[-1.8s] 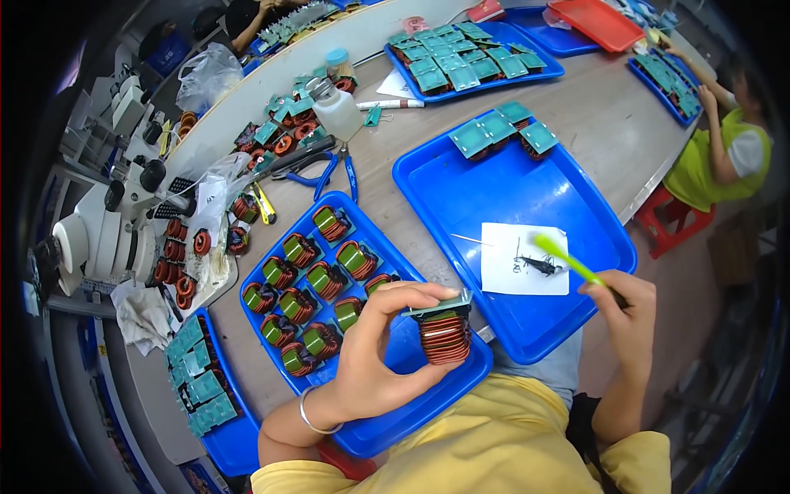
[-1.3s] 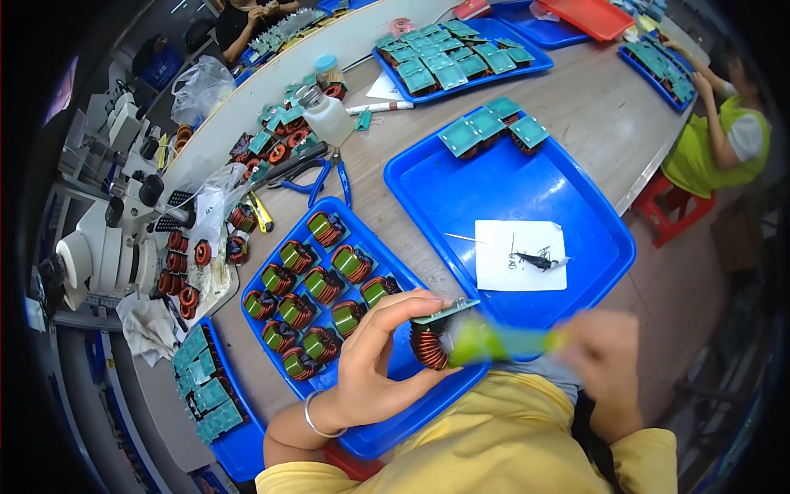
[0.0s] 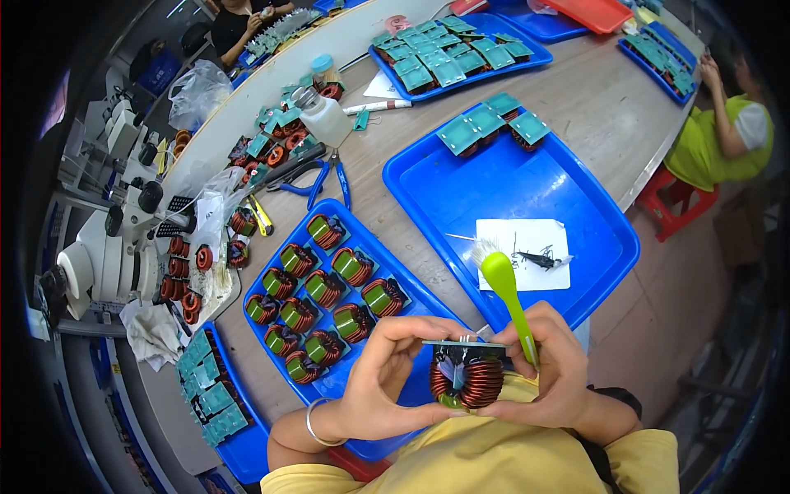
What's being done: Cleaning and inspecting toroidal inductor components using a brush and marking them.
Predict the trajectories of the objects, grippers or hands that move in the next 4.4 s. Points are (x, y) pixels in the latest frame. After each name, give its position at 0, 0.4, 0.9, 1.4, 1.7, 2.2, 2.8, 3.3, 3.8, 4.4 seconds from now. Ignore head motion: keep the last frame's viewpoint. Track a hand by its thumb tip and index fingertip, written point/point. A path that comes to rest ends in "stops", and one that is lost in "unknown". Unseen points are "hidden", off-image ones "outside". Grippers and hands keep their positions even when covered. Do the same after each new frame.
green cleaning brush: (515, 309) (489, 325) (505, 306) (516, 349) (482, 447) (527, 302) (514, 129) (434, 139) (400, 332) (501, 308)
toroidal inductor on green board: (467, 372) (455, 363) (422, 344) (420, 377) (393, 387) (232, 461) (228, 453) stops
toroidal inductor on green board: (459, 137) (459, 137) (459, 137) (459, 137) (459, 137) (459, 137) (459, 137) (452, 162) (436, 395) (394, 414)
left hand: (460, 420)/(441, 334) (462, 392)/(457, 328) (424, 397)/(404, 291) (378, 406)/(418, 325) (356, 424)/(368, 343) (234, 454)/(220, 453) (233, 454)/(233, 465) (218, 454)/(208, 463) (461, 413)/(425, 374) (392, 456)/(386, 367)
right hand: (475, 412)/(496, 334) (501, 399)/(512, 341) (532, 332)/(536, 325) (542, 378)/(528, 386) (516, 437)/(512, 428) (546, 323)/(550, 340) (515, 161)/(517, 152) (460, 176)/(445, 143) (447, 388)/(427, 364) (522, 331)/(531, 328)

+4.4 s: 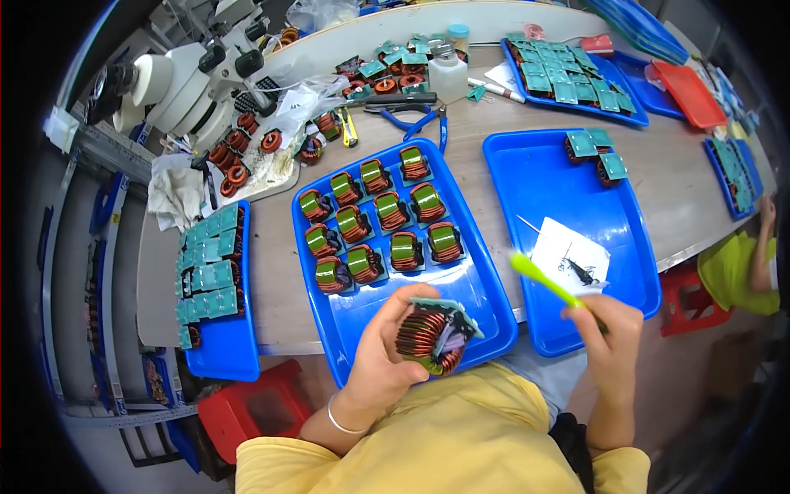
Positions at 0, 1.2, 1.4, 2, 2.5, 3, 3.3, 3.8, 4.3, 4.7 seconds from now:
green cleaning brush: (552, 285) (495, 306) (536, 313) (504, 374) (524, 322) (530, 316) (548, 284) (509, 375) (500, 361) (467, 351)
toroidal inductor on green board: (436, 336) (462, 343) (470, 354) (472, 338) (450, 320) (446, 325) (451, 334) (461, 331) (451, 319) (459, 317)
left hand: (423, 376)/(434, 296) (458, 382)/(435, 303) (466, 409)/(450, 315) (471, 378)/(467, 323) (454, 346)/(447, 300) (455, 373)/(437, 298) (466, 375)/(450, 304) (473, 383)/(462, 307) (447, 356)/(443, 303) (458, 362)/(438, 290)
right hand: (563, 311)/(568, 314) (463, 388)/(482, 323) (473, 398)/(499, 329) (527, 388)/(538, 356) (548, 338)/(560, 333) (548, 328)/(544, 338) (564, 303)/(556, 317) (552, 355)/(540, 362) (528, 371)/(532, 376) (498, 362)/(507, 363)

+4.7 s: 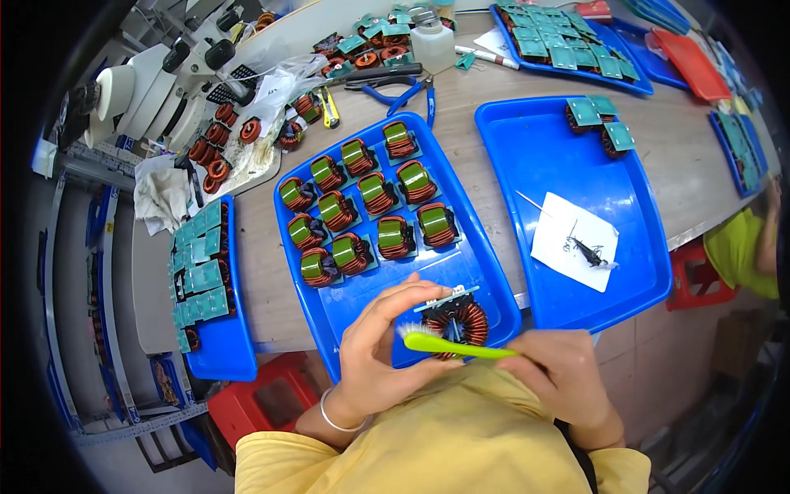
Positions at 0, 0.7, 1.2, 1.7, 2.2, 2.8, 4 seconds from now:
green cleaning brush: (467, 350) (575, 330) (556, 268) (601, 287) (618, 129) (556, 136) (545, 288)
toroidal inductor on green board: (454, 322) (481, 343) (452, 331) (256, 318) (200, 346) (195, 337) (195, 337)
toroidal inductor on green board: (583, 114) (583, 114) (583, 114) (583, 114) (583, 114) (542, 174) (429, 342)
left hand: (457, 362)/(432, 286) (470, 390)/(466, 300) (411, 338)/(461, 283) (246, 343)/(253, 274) (202, 346)/(186, 345) (286, 328)/(241, 301) (466, 384)/(431, 302)
right hand: (501, 362)/(511, 362) (484, 383)/(510, 310) (571, 306)/(574, 304) (610, 310)/(600, 331) (607, 158)/(612, 148) (564, 197)/(552, 148) (553, 312)/(551, 318)

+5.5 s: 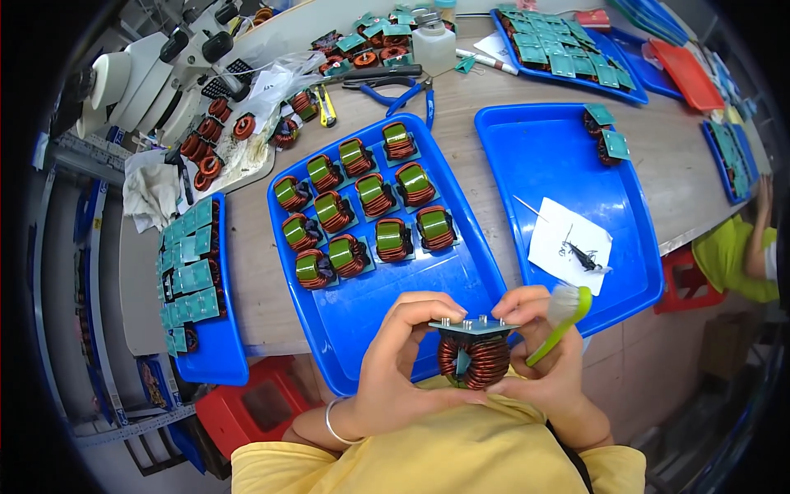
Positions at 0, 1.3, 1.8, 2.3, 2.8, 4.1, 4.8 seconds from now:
green cleaning brush: (558, 330) (538, 347) (573, 283) (534, 296) (503, 385) (522, 329) (551, 296)
toroidal inductor on green board: (473, 352) (464, 324) (462, 340) (465, 337) (456, 328) (456, 343) (474, 347)
left hand: (484, 407)/(454, 311) (471, 357)/(456, 306) (464, 391)/(442, 306) (453, 387)/(447, 312) (447, 380)/(426, 297) (464, 377)/(454, 308) (465, 392)/(455, 317)
right hand: (483, 395)/(509, 312) (557, 359)/(567, 343) (576, 310)/(572, 317) (561, 312)/(561, 320) (520, 404)/(516, 394) (519, 367)/(536, 329) (570, 313)/(563, 313)

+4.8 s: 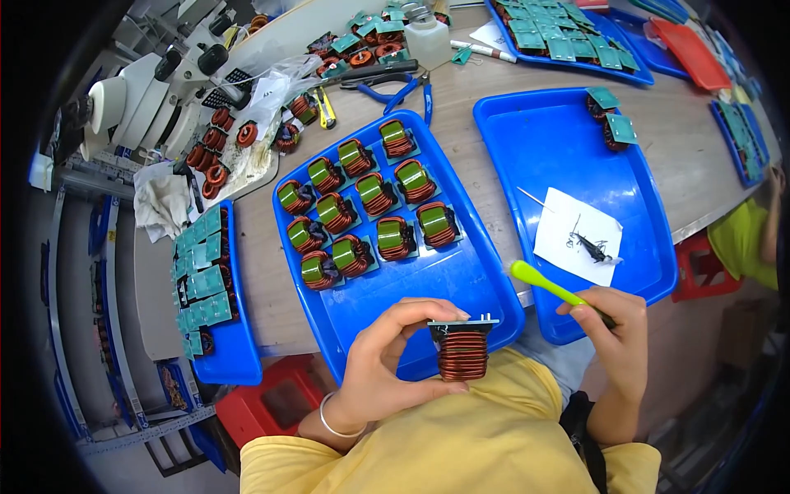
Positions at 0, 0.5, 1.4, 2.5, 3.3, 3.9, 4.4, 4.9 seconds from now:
green cleaning brush: (557, 290) (543, 288) (501, 347) (459, 337) (471, 347) (513, 318) (502, 307) (471, 322)
toroidal inductor on green board: (462, 348) (440, 320) (433, 335) (351, 346) (371, 374) (428, 368) (446, 378) (449, 382)
left hand: (465, 390)/(451, 315) (455, 356)/(424, 299) (438, 389)/(419, 303) (338, 382)/(327, 300) (358, 417)/(349, 325) (393, 398)/(444, 312) (431, 426)/(435, 339) (455, 416)/(410, 364)
right hand: (575, 308)/(570, 308) (559, 313)/(567, 298) (530, 361)/(524, 354) (481, 347)/(476, 344) (485, 360)/(488, 349) (472, 392)/(470, 349) (481, 370)/(476, 338) (479, 367)/(464, 339)

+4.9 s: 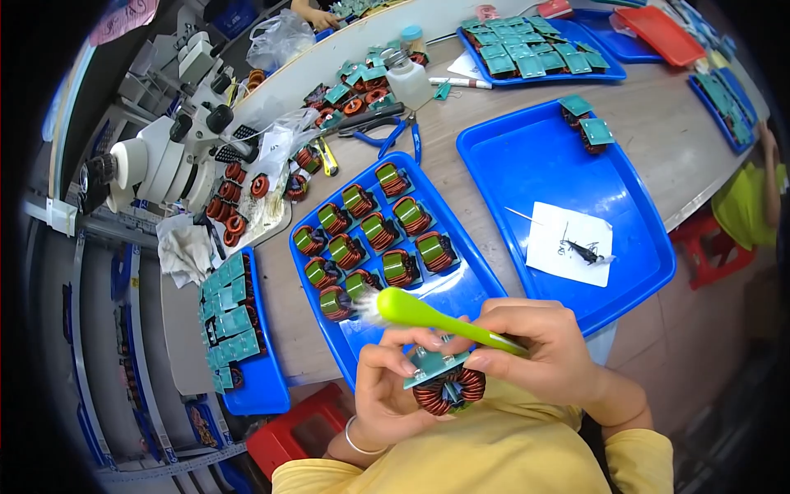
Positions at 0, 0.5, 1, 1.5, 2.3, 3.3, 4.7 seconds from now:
green cleaning brush: (452, 325) (468, 321) (474, 309) stops
toroidal inductor on green board: (446, 382) (453, 366) (460, 358) (455, 356) (455, 360) (448, 358) (362, 343)
black cone-shaped glue applicator: (585, 253) (585, 253) (586, 252) (556, 337) (491, 359) (535, 340) (587, 246)
left hand: (459, 416)/(410, 368) (469, 407)/(421, 349) (474, 394)/(429, 354) (474, 396)/(420, 340) (481, 396)/(427, 359) (477, 397)/(418, 354) (375, 357)/(349, 333)
right hand: (469, 365)/(454, 343) (493, 321)/(493, 302) (594, 263)/(600, 247) (563, 346)/(563, 325) (506, 369)/(502, 354) (524, 348)/(522, 331) (607, 155)/(601, 126)

